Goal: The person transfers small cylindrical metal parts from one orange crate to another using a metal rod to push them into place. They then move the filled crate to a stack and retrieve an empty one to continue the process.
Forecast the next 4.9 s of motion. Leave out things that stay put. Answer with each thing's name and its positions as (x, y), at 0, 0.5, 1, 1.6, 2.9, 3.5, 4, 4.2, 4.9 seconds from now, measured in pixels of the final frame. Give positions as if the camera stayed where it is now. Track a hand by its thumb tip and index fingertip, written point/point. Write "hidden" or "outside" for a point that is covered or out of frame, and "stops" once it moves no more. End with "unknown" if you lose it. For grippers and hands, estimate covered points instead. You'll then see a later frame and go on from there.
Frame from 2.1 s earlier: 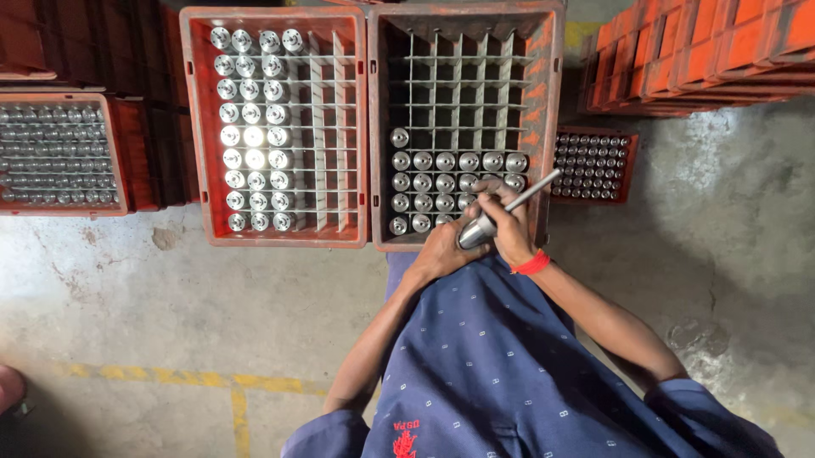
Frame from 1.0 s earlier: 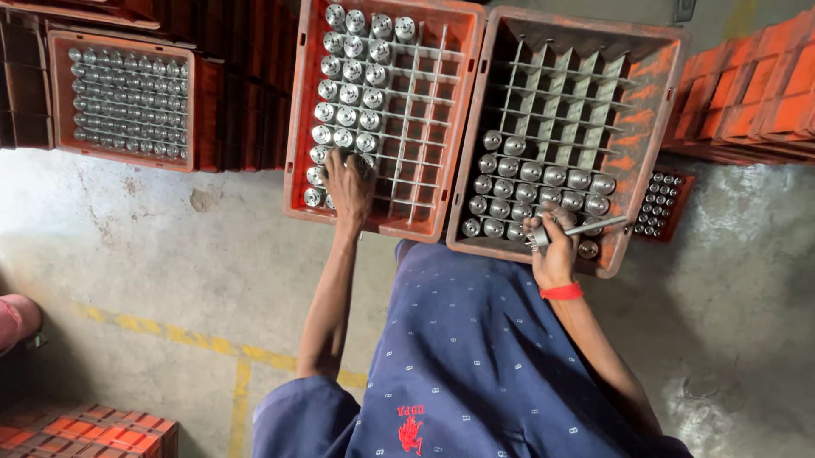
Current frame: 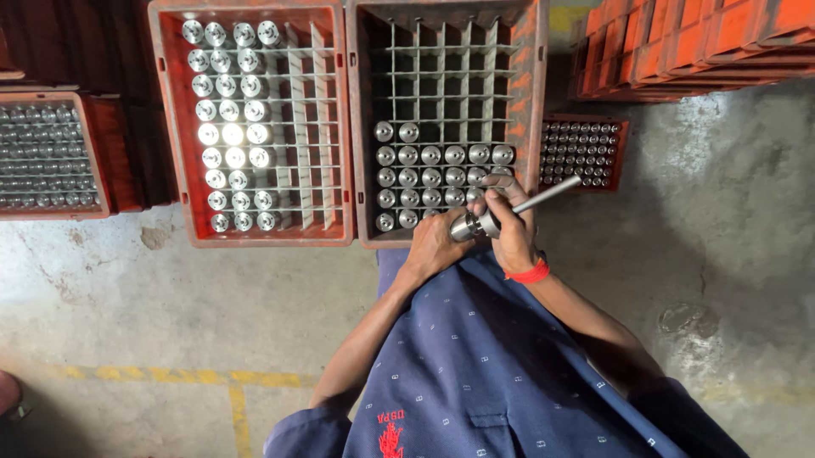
metal rod tool with round head: (526, 205) (522, 190) (547, 197) (515, 197) (587, 189) (573, 212) (511, 201) (512, 214) (508, 198)
small steel cylinder: (463, 228) (473, 221) (432, 131) stops
small steel cylinder: (265, 200) (265, 200) (265, 200) (268, 201) (460, 177) (455, 131) stops
small steel cylinder: (267, 221) (267, 221) (267, 221) (267, 221) (267, 221) (267, 221) (271, 222) (239, 237) (461, 221)
left hand: (475, 241)/(471, 212) (485, 244)/(478, 222) (415, 168)/(430, 131) (294, 203)/(270, 195) (467, 192)/(449, 160) (326, 204)/(326, 180) (293, 218)/(267, 214) (252, 245)/(229, 231) (466, 233)/(460, 205)
right hand: (488, 191)/(484, 183) (487, 184)/(483, 175) (519, 181)/(518, 172) (486, 189)/(483, 180) (556, 170)/(556, 158) (541, 196)/(539, 186) (479, 194)/(475, 185) (482, 204)/(477, 194) (473, 184)/(470, 177)

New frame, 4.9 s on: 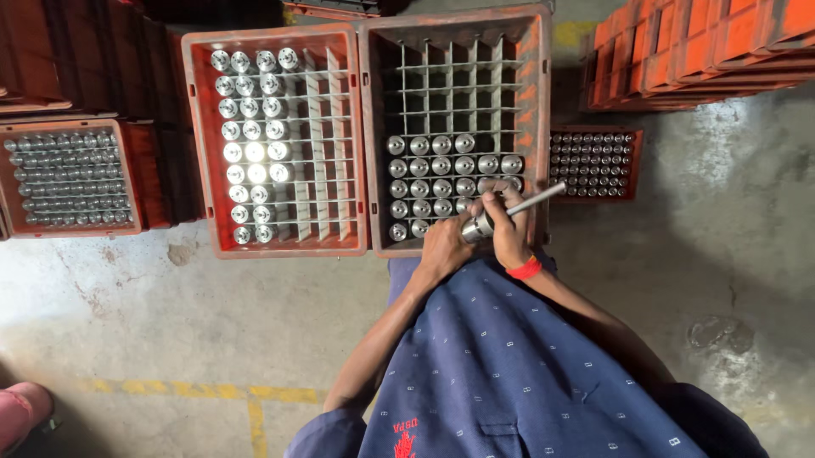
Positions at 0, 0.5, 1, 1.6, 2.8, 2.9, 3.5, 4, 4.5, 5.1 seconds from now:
metal rod tool with round head: (520, 207) (605, 197) (583, 214) (540, 216) (618, 190) (612, 193) (566, 215) (532, 212) (511, 213) (594, 197)
small steel cylinder: (472, 230) (485, 147) stops
small steel cylinder: (280, 172) (280, 172) (280, 172) (276, 188) (502, 154) (510, 144) stops
small steel cylinder: (278, 150) (278, 150) (278, 150) (278, 150) (278, 150) (278, 150) (283, 150) (310, 180) (466, 238) (395, 125)
left hand: (479, 244)/(472, 216) (465, 173)/(477, 131) (368, 189)/(369, 168) (301, 190)/(273, 180) (492, 180)/(494, 134) (481, 169)/(508, 131) (303, 148)/(275, 129) (344, 180)/(337, 174) (482, 251)/(473, 228) (396, 142)/(400, 109)
right hand: (484, 195)/(481, 188) (574, 178)/(574, 167) (551, 197)/(550, 188) (511, 204)/(508, 193) (584, 171)/(585, 160) (580, 177)/(580, 165) (535, 202)/(533, 193) (499, 206)/(494, 195) (476, 202)/(467, 195) (561, 181)/(558, 170)

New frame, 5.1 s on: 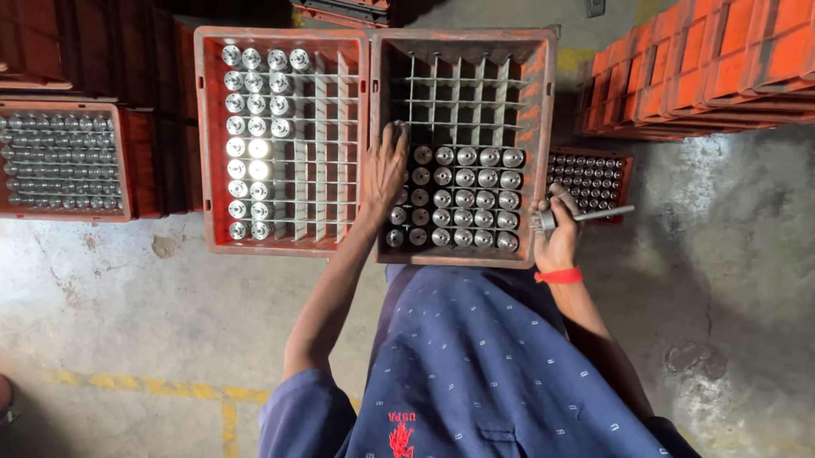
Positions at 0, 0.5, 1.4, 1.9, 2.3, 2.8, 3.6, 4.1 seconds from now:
metal rod tool with round head: (586, 218) (549, 238) (496, 213) (510, 220) (571, 202) (546, 238) (507, 225) (497, 225)
small steel cylinder: (280, 127) (283, 128) (434, 238) (466, 246) (419, 144) (401, 110) stops
small steel cylinder: (280, 106) (280, 106) (280, 106) (280, 106) (280, 106) (280, 106) (358, 165) (453, 246)
left hand: (397, 150)/(404, 117) (298, 133)/(276, 113) (445, 249)/(440, 227) (475, 266)/(471, 248) (411, 165)/(405, 120) (331, 133)/(337, 100) (383, 163)/(377, 178) (466, 261)/(457, 245)
right hand: (555, 199)/(552, 189) (522, 222)/(521, 212) (463, 204)/(459, 193) (477, 212)/(470, 205) (539, 181)/(542, 172) (517, 220)/(517, 209) (477, 216)/(474, 204) (463, 214)/(455, 207)

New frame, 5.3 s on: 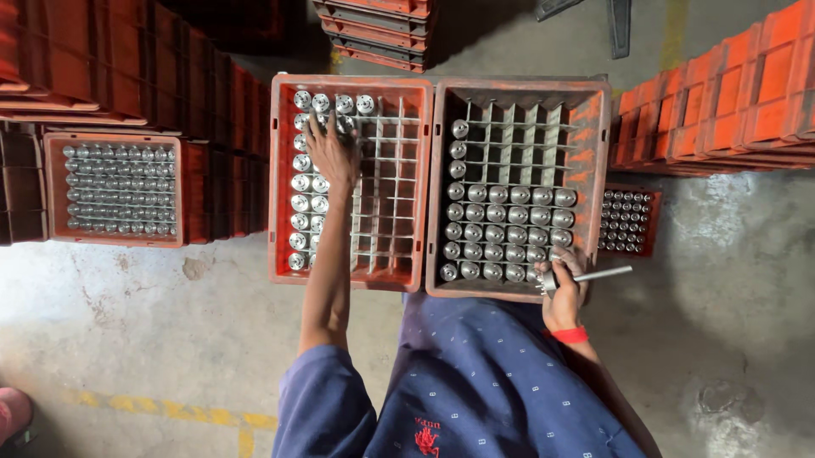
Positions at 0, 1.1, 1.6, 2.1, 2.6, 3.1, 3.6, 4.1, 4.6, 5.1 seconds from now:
metal rod tool with round head: (583, 277) (538, 251) (610, 237) (584, 259) (573, 281) (560, 269) (530, 244) (585, 228) (573, 255) (552, 247)
small steel cylinder: (344, 125) (496, 272) (486, 204) (459, 108) stops
small steel cylinder: (365, 104) (365, 104) (365, 104) (365, 104) (365, 104) (387, 174) (489, 274) (476, 216) (477, 171) (477, 171)
left hand: (353, 130)/(333, 103) (499, 280)/(493, 260) (486, 217)/(477, 177) (438, 129)/(455, 93) (353, 108)/(351, 73) (410, 178)/(398, 164) (496, 282)/(487, 262) (489, 225)/(468, 194) (443, 226)/(450, 201) (335, 240)/(314, 233)
right hand: (556, 261)/(555, 251) (507, 239)/(500, 232) (577, 218)/(575, 207) (556, 246)/(556, 233) (545, 265)/(541, 253) (530, 258)/(525, 245) (497, 239)/(491, 231) (553, 215)/(549, 206) (543, 243)/(539, 233) (522, 243)/(517, 233)

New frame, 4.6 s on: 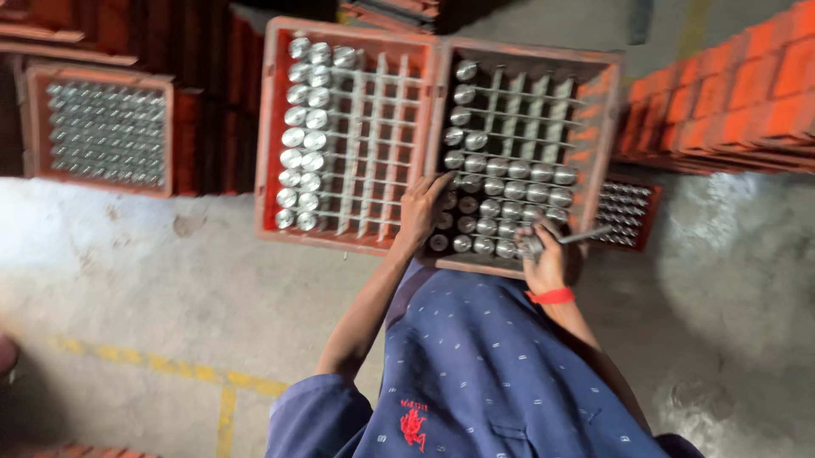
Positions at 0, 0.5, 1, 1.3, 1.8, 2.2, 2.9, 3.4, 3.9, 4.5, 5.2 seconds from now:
metal rod tool with round head: (567, 239) (546, 230) (536, 227) (543, 225) (601, 222) (570, 233) (547, 236) (539, 222) (563, 230) (585, 244) (561, 239)
small steel cylinder: (308, 201) (309, 203) (426, 190) (493, 245) (488, 196) (485, 124) stops
small steel cylinder: (306, 221) (306, 221) (306, 221) (306, 221) (306, 221) (306, 221) (299, 223) (460, 236) (511, 252) (484, 99) (484, 99)
left hand: (438, 198)/(447, 173) (327, 205)/(306, 195) (446, 200)/(436, 195) (485, 259)/(485, 235) (499, 209)/(479, 185) (450, 150)/(466, 121) (316, 224)/(294, 225) (469, 245)/(461, 218) (514, 271)/(511, 257) (464, 140)/(477, 107) (291, 208)/(268, 195)
right hand: (537, 224)/(534, 214) (517, 223)/(512, 213) (505, 218)/(500, 207) (510, 213)/(507, 203) (570, 202)/(572, 191) (540, 219)/(538, 210) (517, 226)/(514, 217) (506, 211)/(502, 201) (533, 217)/(529, 207) (556, 228)/(555, 215) (531, 228)/(528, 218)

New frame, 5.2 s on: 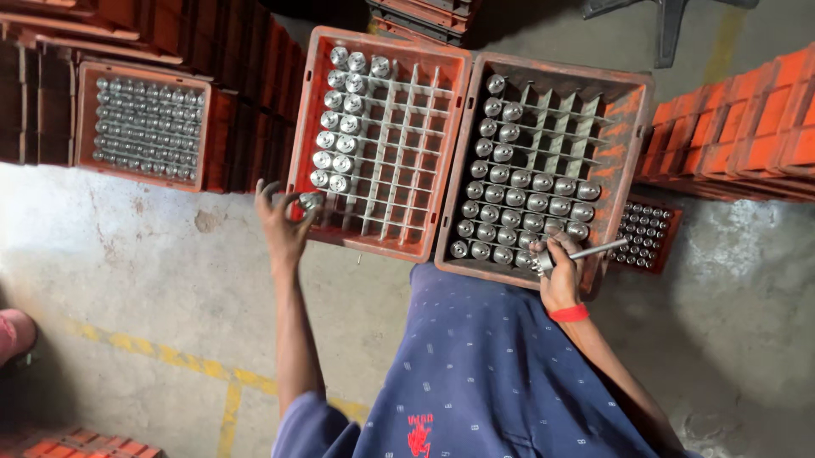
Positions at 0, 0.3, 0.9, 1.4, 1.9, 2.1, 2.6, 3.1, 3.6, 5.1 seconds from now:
metal rod tool with round head: (579, 254) (559, 248) (562, 251) (622, 263) (594, 275) (584, 266) (566, 267) (563, 242) (582, 251) (583, 255)
small steel cylinder: (309, 202) (389, 198) (522, 269) (512, 98) (519, 90) stops
small steel cylinder: (311, 217) (311, 217) (311, 217) (311, 217) (311, 217) (303, 220) (284, 227) (491, 250) (520, 263) (530, 158)
left hand: (316, 208)/(295, 194) (410, 205)/(408, 204) (525, 292)/(518, 271) (487, 111)/(516, 64) (397, 198)/(407, 171) (320, 214)/(305, 209) (304, 233)/(287, 214) (486, 263)/(483, 245) (516, 277)/(520, 243) (337, 191)/(331, 170)
right hand: (549, 242)/(547, 232) (529, 240)/(526, 229) (533, 239)/(529, 231) (594, 238)/(594, 230) (565, 257)/(564, 248) (554, 253)/(552, 242) (534, 255)/(532, 245) (532, 224)/(531, 213) (551, 233)/(548, 223) (555, 240)/(554, 229)

